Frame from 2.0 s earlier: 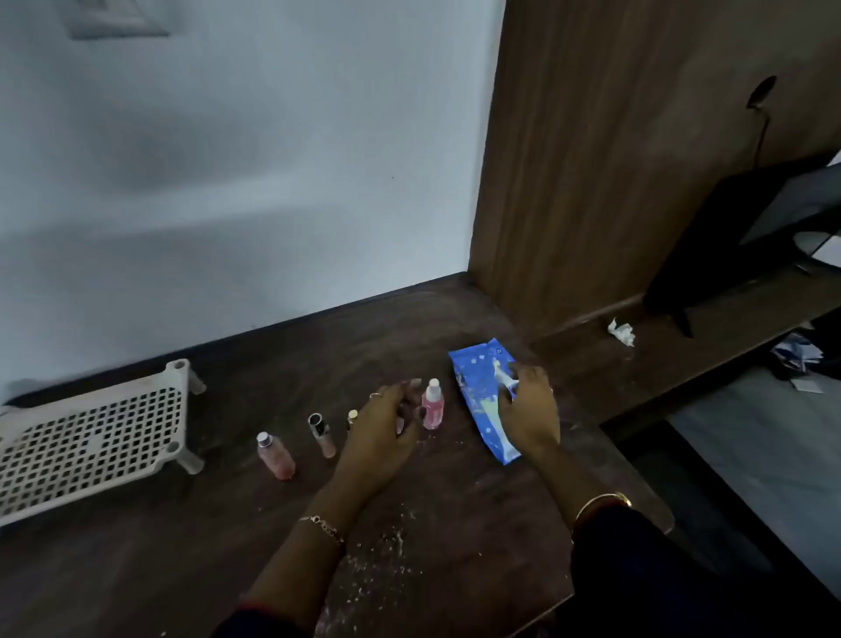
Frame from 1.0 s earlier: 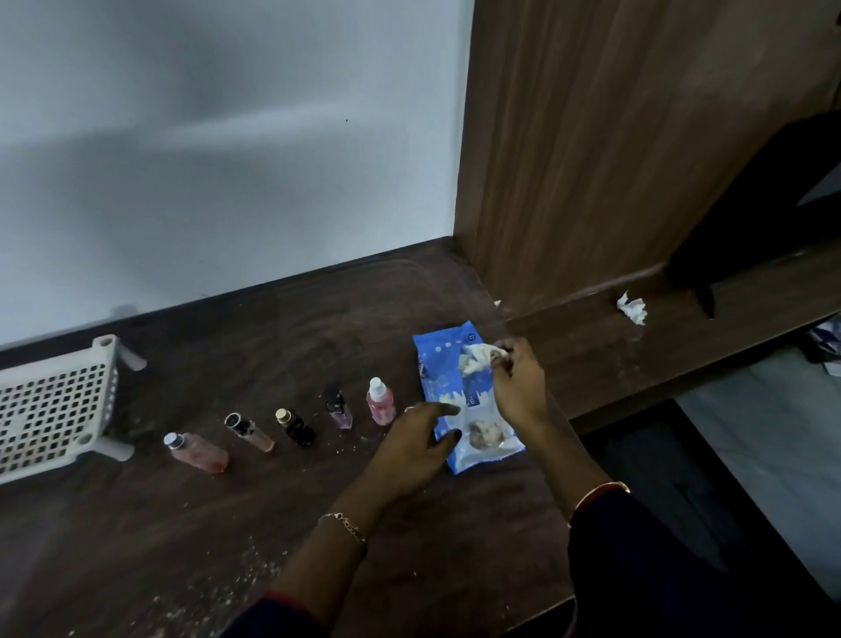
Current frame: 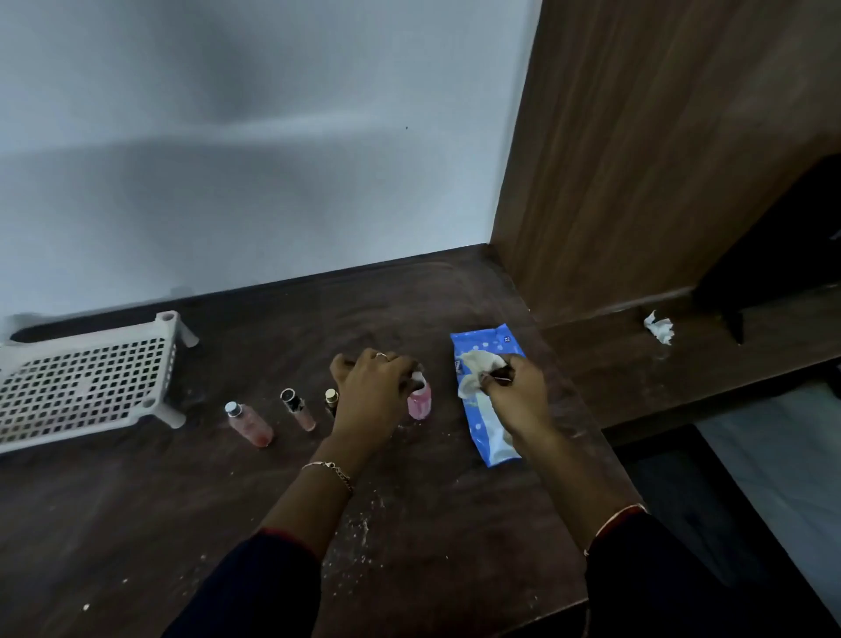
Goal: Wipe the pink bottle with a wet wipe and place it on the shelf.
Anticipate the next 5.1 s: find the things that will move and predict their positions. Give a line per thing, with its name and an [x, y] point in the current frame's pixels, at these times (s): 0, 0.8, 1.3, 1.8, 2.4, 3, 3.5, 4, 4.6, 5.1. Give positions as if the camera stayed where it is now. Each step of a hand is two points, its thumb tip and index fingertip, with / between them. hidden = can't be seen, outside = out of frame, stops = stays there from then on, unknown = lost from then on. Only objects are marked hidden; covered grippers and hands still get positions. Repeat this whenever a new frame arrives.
pink spray bottle with white cap: [419, 399] [341, 488] [345, 510] [339, 504] [347, 512] [348, 499] [356, 514] [356, 503] [360, 511] [364, 505]
white wet wipe: [476, 371] [310, 468] [315, 499] [328, 540] [346, 550] [346, 559] [345, 529] [341, 556] [398, 532] [362, 513]
left hand: [418, 372]/[419, 365] [291, 442]/[297, 441] [307, 468]/[312, 456] [312, 478]/[313, 484] [322, 497]/[320, 482] [335, 492]/[328, 470] [343, 488]/[333, 490] [352, 478]/[337, 486] [354, 483]/[336, 498] [360, 485]/[345, 476]
right hand: [482, 374]/[483, 363] [329, 476]/[321, 472] [332, 511]/[322, 500] [347, 545]/[338, 542] [373, 540]/[372, 583] [350, 567]/[351, 553] [366, 534]/[349, 529] [359, 574]/[346, 545] [418, 518]/[406, 528] [382, 512]/[365, 516]

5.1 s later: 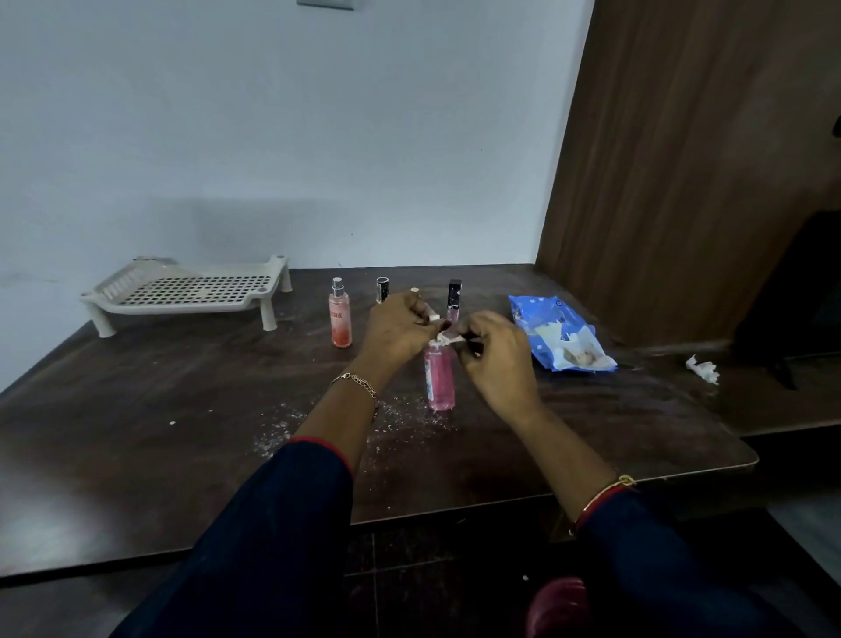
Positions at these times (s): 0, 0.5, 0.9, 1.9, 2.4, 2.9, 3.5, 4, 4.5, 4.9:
pink spray bottle with white cap: [439, 374] [438, 373] [444, 375] [447, 379] [449, 373] [448, 372] [453, 369] [446, 367] [455, 371] [462, 369]
white wet wipe: [448, 341] [444, 383] [471, 374] [445, 360] [479, 360] [452, 409] [450, 408] [449, 394] [457, 347] [458, 407]
left hand: [446, 324]/[433, 316] [448, 324]/[435, 315] [454, 332]/[435, 323] [456, 330]/[445, 326] [456, 332]/[445, 323] [453, 335]/[445, 321] [465, 324]/[448, 320] [452, 326]/[441, 317] [471, 320]/[452, 321] [486, 325]/[456, 327]
right hand: [464, 347]/[452, 337] [458, 406]/[445, 394] [482, 365]/[476, 370] [451, 390]/[441, 371] [491, 358]/[488, 348] [461, 409]/[446, 408] [462, 408]/[445, 407] [466, 398]/[448, 396] [462, 376]/[452, 356] [485, 417]/[465, 413]

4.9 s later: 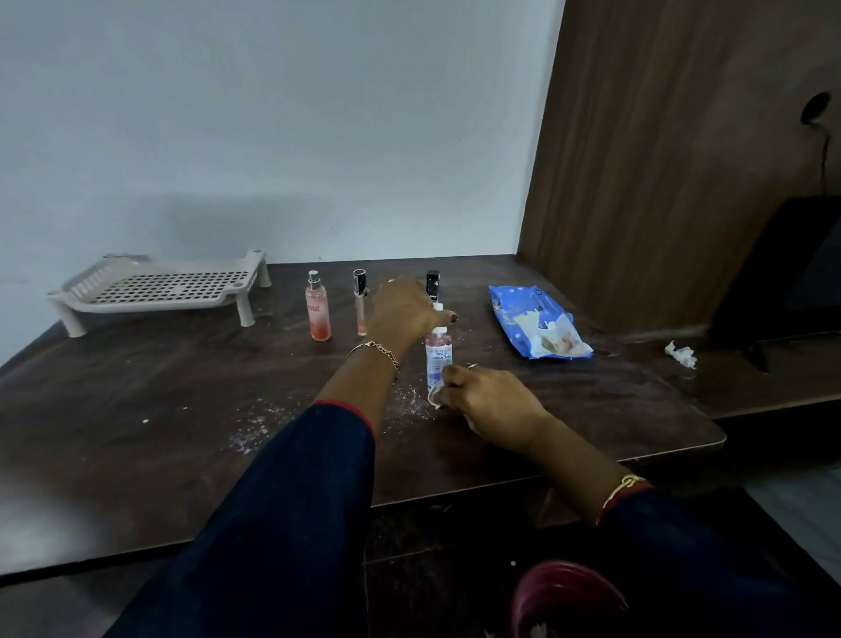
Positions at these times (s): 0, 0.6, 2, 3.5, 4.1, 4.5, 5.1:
pink spray bottle with white cap: [439, 358] [442, 361] [422, 378] [434, 379] [436, 380] [430, 383] [433, 386]
white wet wipe: [435, 396] [441, 343] [426, 419] [441, 399] [430, 387] [461, 396] [434, 362]
left hand: [461, 314]/[432, 317] [440, 308]/[439, 300] [432, 332]/[421, 323] [446, 326]/[434, 330] [446, 325]/[430, 330] [420, 336]/[408, 333] [420, 348]/[415, 332]
right hand: [461, 405]/[442, 402] [454, 355]/[443, 349] [449, 433]/[430, 429] [458, 420]/[444, 405] [448, 404]/[431, 388] [477, 393]/[473, 399] [450, 377]/[436, 359]

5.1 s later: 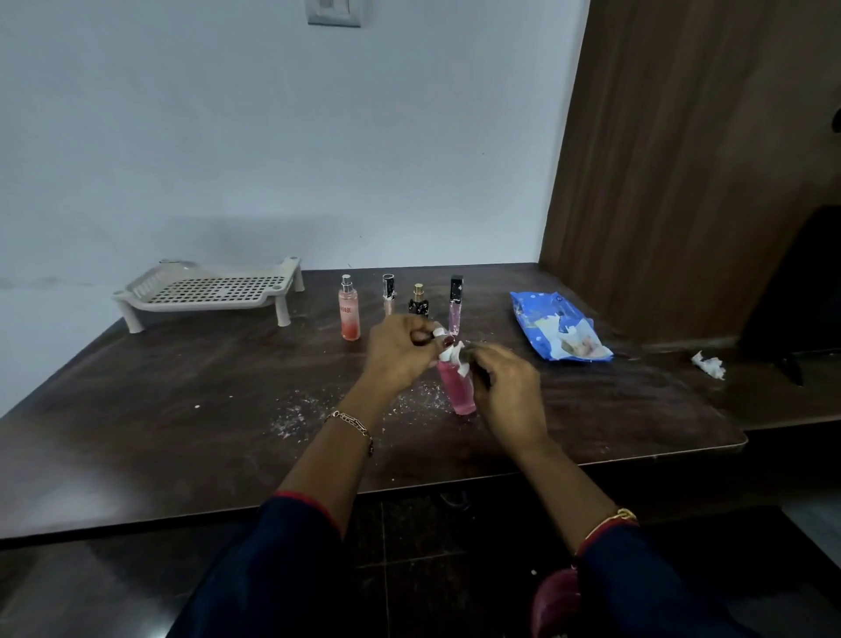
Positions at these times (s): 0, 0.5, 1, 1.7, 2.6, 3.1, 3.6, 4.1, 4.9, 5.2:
pink spray bottle with white cap: [456, 381] [458, 388] [460, 395] [462, 397] [406, 405] [406, 401] [411, 410] [411, 386] [396, 361] [386, 362]
white wet wipe: [457, 358] [464, 364] [470, 366] [483, 392] [428, 391] [429, 394] [447, 402] [451, 407] [455, 351] [426, 340]
left hand: [444, 345]/[440, 331] [444, 355]/[447, 337] [456, 363]/[480, 348] [470, 363]/[474, 346] [386, 406]/[390, 397] [378, 394]/[376, 393] [374, 381]/[358, 409] [371, 381]/[373, 393] [352, 355]/[372, 383] [348, 356]/[368, 385]
right hand: [472, 372]/[459, 355] [488, 372]/[468, 356] [491, 373]/[474, 364] [488, 378]/[485, 384] [443, 426]/[416, 400] [449, 422]/[421, 397] [462, 418]/[453, 419] [455, 385]/[444, 370] [455, 336]/[467, 327] [429, 374]/[415, 342]

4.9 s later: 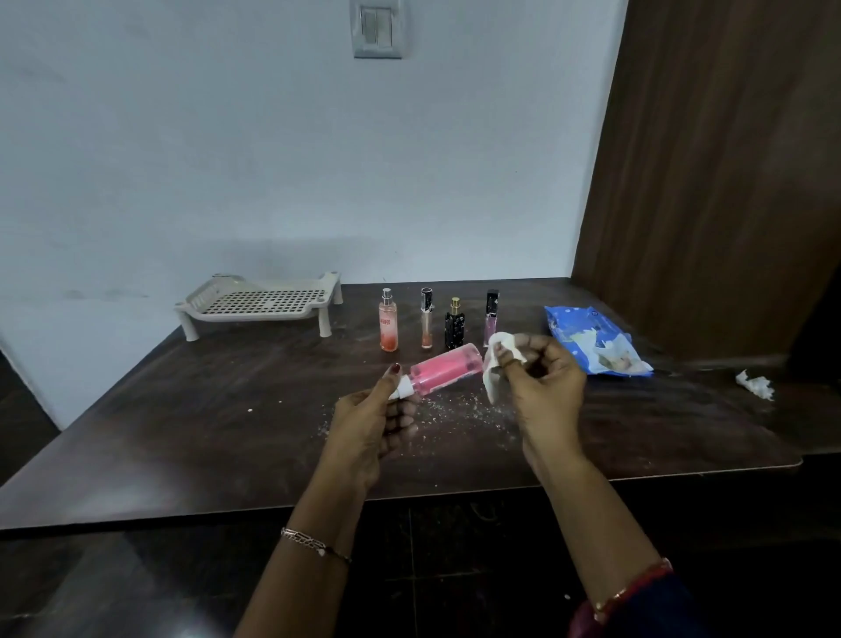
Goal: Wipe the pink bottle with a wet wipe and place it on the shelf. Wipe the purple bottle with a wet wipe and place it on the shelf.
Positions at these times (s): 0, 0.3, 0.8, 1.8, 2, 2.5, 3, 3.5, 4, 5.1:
pink spray bottle with white cap: [440, 371] [430, 372] [387, 355] [288, 287] [295, 283] [305, 287] stops
white wet wipe: [498, 362] [469, 351] [428, 334] [335, 320] [339, 321] [331, 329] [351, 339] [482, 334] [524, 280] [493, 297]
left hand: [400, 364]/[418, 391] [395, 365]/[414, 392] [352, 357]/[371, 390] [284, 260]/[270, 277] [294, 257]/[277, 269] [318, 257]/[291, 264] [322, 219]/[301, 231] [456, 264]/[447, 256] [473, 277]/[481, 270] [487, 281]/[494, 282]
right hand: [498, 348]/[510, 339] [472, 384]/[459, 353] [439, 353]/[427, 322] [332, 313]/[338, 305] [338, 317]/[344, 303] [332, 325]/[331, 314] [356, 333]/[352, 324] [488, 325]/[497, 325] [524, 285]/[526, 275] [503, 303]/[498, 299]

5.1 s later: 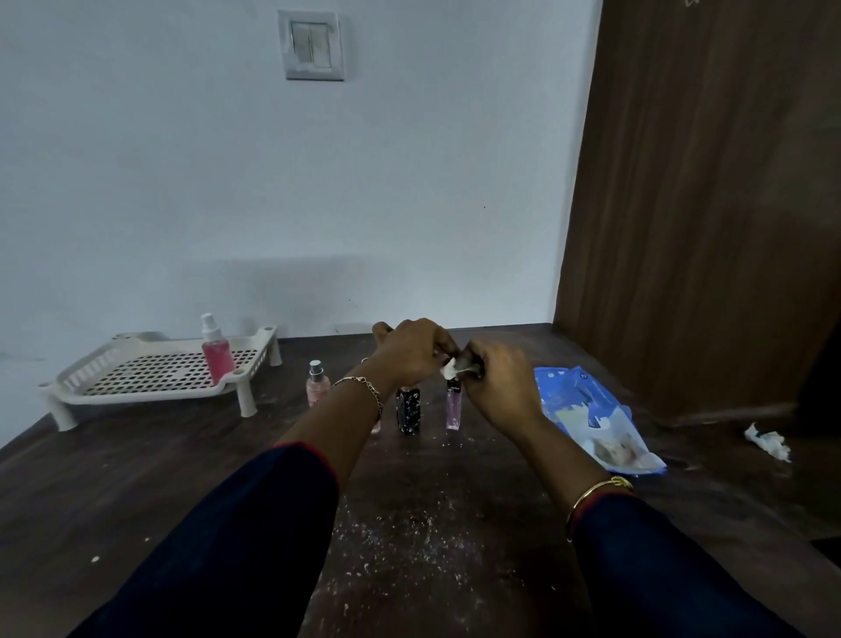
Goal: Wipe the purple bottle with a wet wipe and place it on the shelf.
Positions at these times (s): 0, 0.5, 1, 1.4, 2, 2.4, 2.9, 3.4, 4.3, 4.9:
slim purple bottle with black cap: [453, 399] [453, 399] [453, 399] [453, 395] [455, 397] [502, 448] [548, 521] [546, 525] [547, 514] [544, 518]
white wet wipe: [455, 370] [458, 372] [475, 366] [481, 359] [469, 361] [520, 399] [560, 489] [547, 479] [560, 538] [576, 502]
left hand: [446, 348]/[456, 348] [450, 370]/[454, 363] [450, 366]/[468, 358] [455, 357]/[452, 362] [457, 354]/[456, 343] [494, 387]/[495, 381] [567, 452]/[553, 470] [545, 431]/[555, 452] [568, 441]/[544, 462] [557, 466]/[569, 454]
right hand: [468, 376]/[461, 373] [466, 383]/[463, 382] [482, 378]/[492, 374] [492, 358]/[505, 356] [478, 359]/[473, 373] [541, 391]/[520, 402] [564, 489]/[568, 470] [553, 488]/[560, 478] [572, 536]/[570, 531] [586, 473]/[582, 478]

